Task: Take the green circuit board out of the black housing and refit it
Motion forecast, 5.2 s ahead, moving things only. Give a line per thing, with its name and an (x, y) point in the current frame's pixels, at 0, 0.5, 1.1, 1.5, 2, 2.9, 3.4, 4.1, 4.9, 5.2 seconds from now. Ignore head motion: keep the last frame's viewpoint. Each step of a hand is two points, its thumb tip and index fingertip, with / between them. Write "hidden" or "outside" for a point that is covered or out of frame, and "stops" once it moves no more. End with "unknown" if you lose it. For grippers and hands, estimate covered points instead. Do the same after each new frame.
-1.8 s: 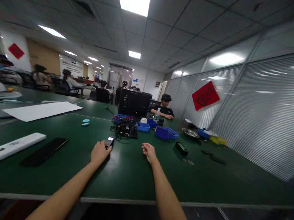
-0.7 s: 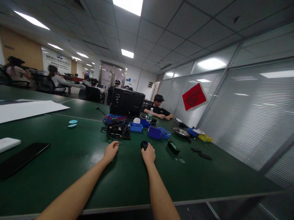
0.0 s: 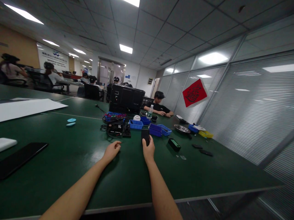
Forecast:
black plastic housing: (145, 136) (129, 148) (127, 150) (129, 152) (128, 151) stops
green circuit board: hidden (146, 145) (146, 145) (145, 144) (144, 144) (143, 143) (145, 143) (132, 143) (128, 148) (128, 147)
left hand: (119, 146)/(121, 144) (122, 152)/(125, 140) (124, 155)/(126, 141) (125, 155)/(127, 146) (125, 154)/(126, 146) (123, 152)/(124, 143) (123, 152)/(123, 142) stops
right hand: (144, 139)/(148, 135) (135, 144)/(131, 152) (130, 151)/(128, 147) (145, 141)/(142, 140) (145, 146)/(146, 142) (147, 143)/(147, 142) (146, 146)/(149, 143) (135, 148)/(135, 141) (133, 150)/(133, 144) (132, 150)/(133, 145)

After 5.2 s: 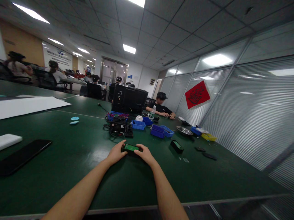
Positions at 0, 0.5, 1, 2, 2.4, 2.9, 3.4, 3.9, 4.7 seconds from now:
black plastic housing: (131, 150) (145, 145) (140, 145) (132, 146) (134, 148) (128, 145) (126, 145) (116, 143) (72, 135)
green circuit board: (131, 147) (146, 144) (138, 147) hidden hidden hidden hidden hidden hidden
left hand: (126, 152)/(126, 140) (124, 150)/(125, 142) (124, 150)/(124, 141) (125, 150)/(128, 145) (125, 150)/(128, 145) (128, 150)/(127, 142) (129, 152)/(125, 140) (117, 148)/(112, 138) (81, 135)/(61, 133)
right hand: (135, 151)/(136, 146) (145, 147)/(149, 145) (140, 150)/(143, 146) (128, 154)/(129, 149) (140, 145)/(138, 141) (129, 145)/(133, 139) (128, 143)/(130, 137) (130, 142)/(129, 143) (133, 142)/(132, 142)

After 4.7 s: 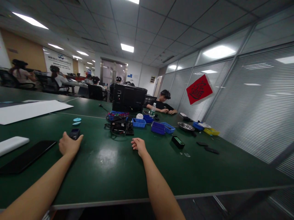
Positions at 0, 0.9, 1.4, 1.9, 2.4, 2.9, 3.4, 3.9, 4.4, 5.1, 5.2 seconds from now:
black plastic housing: (74, 135) (103, 139) (123, 142) (131, 141) (149, 140) (149, 139) (141, 140) (139, 145) (136, 144) (131, 148) (130, 148)
left hand: (83, 134)/(64, 133) (105, 142)/(98, 136) (123, 143)/(121, 138) (121, 144)/(122, 139) (120, 144)/(119, 137) (120, 143)/(119, 137) (121, 143)/(121, 138) (121, 144)/(121, 138) (125, 147)/(126, 141) (131, 151)/(131, 148) (130, 149)/(130, 141)
right hand: (134, 139)/(133, 140) (138, 140)/(137, 140) (136, 140)/(135, 139) (130, 145)/(135, 136) (147, 142)/(153, 137) (148, 142)/(154, 136) (146, 138)/(143, 139) (142, 140)/(143, 140) (141, 141)/(140, 147) (153, 143)/(156, 139) (151, 141)/(153, 139)

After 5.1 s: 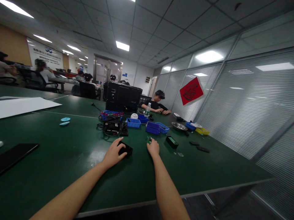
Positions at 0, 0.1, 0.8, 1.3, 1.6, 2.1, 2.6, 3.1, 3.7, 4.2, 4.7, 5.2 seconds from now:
black plastic housing: (124, 149) (124, 150) (128, 151) (128, 152) (128, 151) (129, 151) (128, 152) (128, 151) (129, 149) (133, 145) stops
green circuit board: (150, 141) (146, 140) (146, 140) (140, 143) (139, 138) (131, 144) (129, 145) (127, 148) (128, 146) (133, 143) (136, 142) (132, 145)
left hand: (125, 153)/(125, 149) (123, 151)/(124, 142) (121, 152)/(121, 142) (123, 156)/(124, 142) (123, 156)/(124, 145) (123, 155)/(124, 145) (123, 155)/(123, 145) (123, 155)/(123, 145) (122, 153)/(121, 153) (122, 152)/(122, 151) (121, 152)/(123, 149) (121, 151)/(123, 149)
right hand: (148, 144)/(151, 139) (146, 142)/(147, 140) (146, 143)/(150, 140) (141, 147)/(143, 142) (140, 141)/(141, 137) (135, 147)/(134, 142) (133, 149)/(133, 143) (133, 149)/(133, 143) (130, 149)/(132, 145) (132, 147)/(136, 143) (136, 147)/(140, 141) (134, 147)/(136, 141)

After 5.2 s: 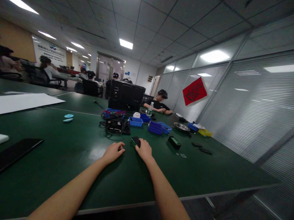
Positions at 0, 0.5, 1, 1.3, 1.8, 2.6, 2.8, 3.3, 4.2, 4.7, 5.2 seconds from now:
black plastic housing: (137, 142) (135, 143) (131, 143) (132, 145) (122, 143) (109, 140) (100, 138) (70, 132) (98, 137) (118, 140) (131, 143)
left hand: (124, 150)/(125, 147) (124, 150)/(125, 147) (124, 150)/(125, 147) (123, 149)/(125, 147) (125, 148)/(121, 137) (111, 144)/(105, 135) (103, 141)/(94, 134) (73, 133)/(57, 130) (98, 141)/(93, 135) (119, 145)/(115, 136) (129, 146)/(129, 143)
right hand: (137, 146)/(139, 140) (136, 146)/(136, 138) (126, 152)/(127, 142) (134, 141)/(134, 137) (128, 145)/(126, 142) (137, 142)/(136, 140) (138, 142)/(136, 139) (137, 140)/(136, 140) (136, 141)/(134, 141) stops

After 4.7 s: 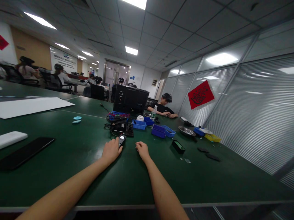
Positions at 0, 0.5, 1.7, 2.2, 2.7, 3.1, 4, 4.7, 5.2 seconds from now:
black plastic housing: (121, 142) (134, 146) (149, 144) (146, 136) (134, 145) (133, 146) stops
left hand: (122, 146)/(119, 138) (131, 147)/(131, 145) (129, 152)/(132, 150) (129, 152)/(132, 149) stops
right hand: (137, 145)/(135, 144) (138, 144)/(136, 145) (147, 145)/(151, 144) (146, 139)/(149, 136) (139, 144)/(137, 144) (140, 146)/(138, 148) (149, 146)/(151, 141) (149, 144)/(152, 141) (150, 143)/(152, 142)

